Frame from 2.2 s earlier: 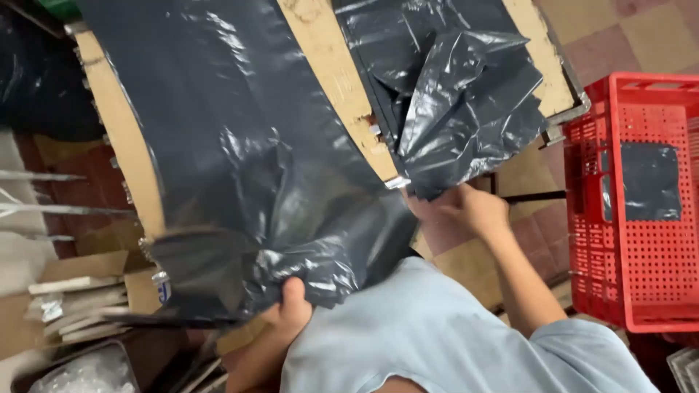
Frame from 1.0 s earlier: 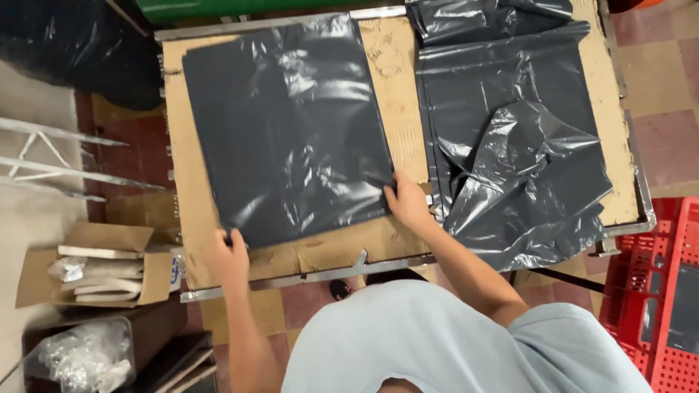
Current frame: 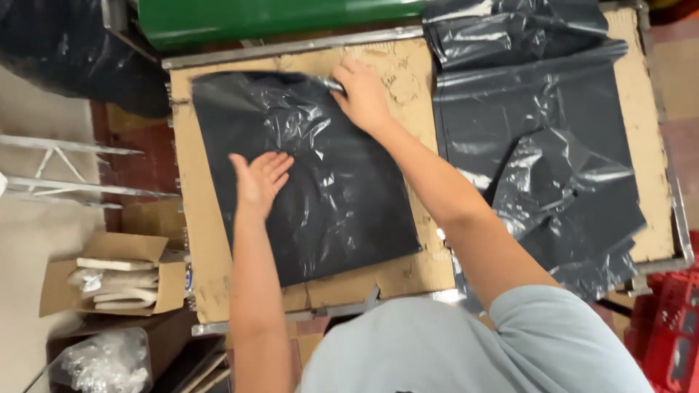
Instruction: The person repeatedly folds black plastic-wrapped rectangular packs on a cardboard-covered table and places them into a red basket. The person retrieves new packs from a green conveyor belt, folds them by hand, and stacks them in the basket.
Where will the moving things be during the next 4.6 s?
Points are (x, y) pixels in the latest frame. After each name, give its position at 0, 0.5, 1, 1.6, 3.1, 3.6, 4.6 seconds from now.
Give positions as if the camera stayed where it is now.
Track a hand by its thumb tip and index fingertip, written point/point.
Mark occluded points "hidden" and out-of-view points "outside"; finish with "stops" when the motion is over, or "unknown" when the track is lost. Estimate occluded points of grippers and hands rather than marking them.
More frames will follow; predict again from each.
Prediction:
black plastic bag pack: (306, 180) (310, 210) (313, 224) (327, 249) (318, 237) stops
black plastic bag pack: (535, 153) (535, 153) (535, 153) (535, 153) (561, 174) (531, 226) (604, 302)
left hand: (228, 156)/(278, 152) (219, 184)/(220, 177) (318, 213)/(290, 184) (308, 304)/(309, 309) (585, 274)/(578, 260) (575, 341)/(598, 309) outside/(554, 375)
right hand: (334, 91)/(336, 83) (389, 239)/(382, 229) (311, 210)/(322, 173) (313, 320)/(308, 299) (643, 236)/(658, 203) (685, 270)/(665, 239) outside

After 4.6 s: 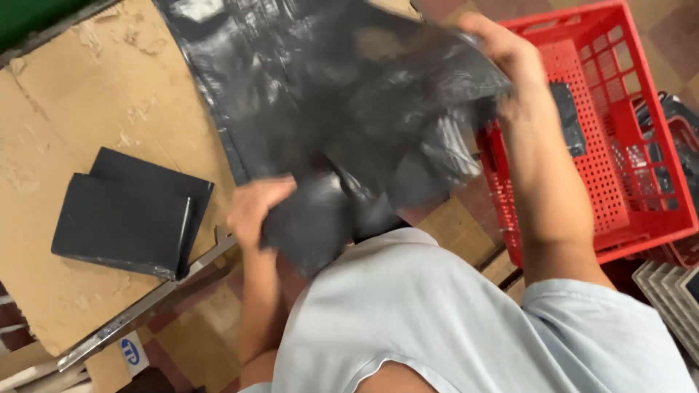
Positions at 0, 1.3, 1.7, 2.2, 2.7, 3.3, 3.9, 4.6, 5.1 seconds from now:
black plastic bag pack: (339, 115) (254, 9) (263, 6) (307, 69) (314, 58) (306, 65) (304, 93) (312, 53) (249, 92)
left hand: (291, 194)/(295, 186) (285, 42)/(272, 30) (205, 32)/(254, 40) (200, 96)/(216, 100) (313, 117)/(288, 84) (266, 114)/(217, 94) (265, 75)/(292, 118) (277, 80)/(267, 83) (50, 216)/(17, 223)
right hand: (473, 48)/(463, 43) outside outside (379, 70)/(377, 74) (302, 106)/(294, 72) (318, 40)/(330, 3) (341, 145)/(340, 151) (336, 54)/(343, 8) (296, 70)/(301, 74)

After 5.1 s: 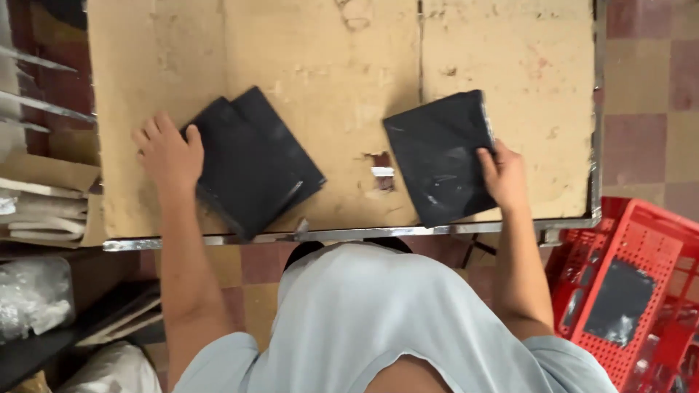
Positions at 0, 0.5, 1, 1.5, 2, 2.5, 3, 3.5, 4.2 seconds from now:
black plastic bag pack: (442, 158) (299, 147) (215, 156) (262, 162) (365, 239) (641, 318) (590, 312) (546, 352) outside
left hand: (193, 130)/(163, 117) (220, 120)/(207, 114) (182, 126)/(168, 118) (247, 123)/(228, 95) (364, 200)/(361, 180) (463, 252)/(468, 243) (473, 257)/(476, 252) (498, 276)/(498, 270) (404, 258)/(403, 250)
right hand: (480, 148)/(480, 154) (375, 144)/(373, 139) (264, 140)/(271, 117) (224, 249)/(212, 209) (371, 208)/(377, 190) (637, 337)/(635, 333) (588, 332)/(587, 334) (540, 366)/(541, 369) (610, 313)/(633, 319)

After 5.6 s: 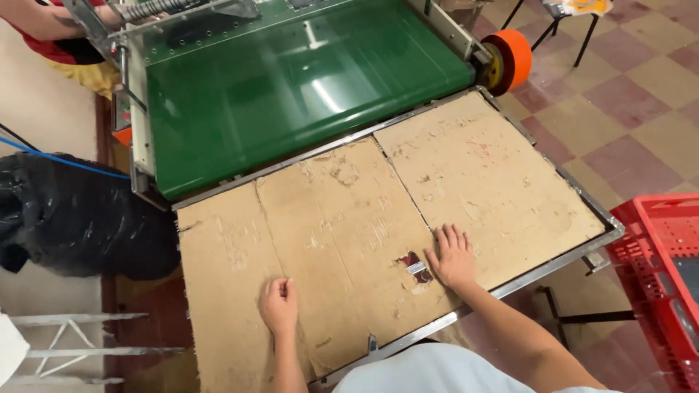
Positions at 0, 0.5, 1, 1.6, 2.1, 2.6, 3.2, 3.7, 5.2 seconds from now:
right hand: (425, 248)/(437, 228) (422, 220)/(432, 192) stops

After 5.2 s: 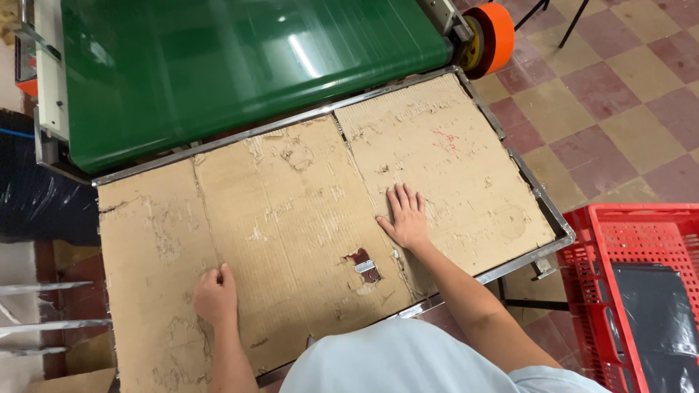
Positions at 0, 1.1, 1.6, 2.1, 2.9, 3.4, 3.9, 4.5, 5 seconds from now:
black plastic bag pack: outside outside outside (181, 130) (239, 345) (243, 349) (238, 346) (226, 284) (231, 244)
black plastic bag pack: outside outside outside (373, 79) (453, 206) stops
left hand: (222, 266)/(223, 288) (207, 166)/(223, 173) (191, 146)/(213, 150) (192, 179)/(199, 196) outside outside outside (119, 340)/(132, 330) (163, 251)/(150, 240)
right hand: (377, 217)/(389, 188) (389, 117)/(383, 131) (391, 82)/(384, 103) (398, 117)/(408, 124) (390, 347)/(369, 352) (334, 341)/(338, 331) (331, 391)/(347, 348) (332, 202)/(320, 195) (261, 173)/(250, 131)

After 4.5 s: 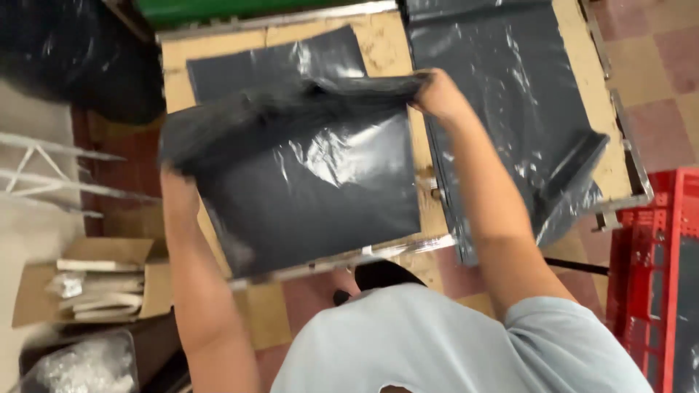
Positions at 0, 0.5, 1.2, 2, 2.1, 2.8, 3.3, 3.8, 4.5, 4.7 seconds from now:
black plastic bag pack: (300, 158) (294, 136) (296, 178) (304, 181) (303, 182) (322, 188) (302, 191) (293, 197) stops
black plastic bag pack: (508, 115) (508, 115) (508, 115) (508, 115) (508, 115) (508, 115) (508, 115) (445, 126) (472, 148) (468, 204)
left hand: (206, 184)/(214, 179) (226, 120)/(214, 106) (177, 147)/(215, 145) (289, 213)/(271, 182) (282, 219)/(257, 188) (255, 170)/(262, 171) (298, 185)/(275, 172) (513, 228)/(495, 206) (528, 245)/(526, 245) (552, 307)/(543, 303)
right hand: (416, 99)/(404, 88) (331, 59)/(329, 4) (374, 196)/(364, 191) (277, 188)/(282, 155) (283, 211)/(286, 175) (351, 222)/(341, 224) (541, 166)/(541, 170) (583, 141)/(604, 134) (640, 193)/(660, 175) outside/(688, 247)

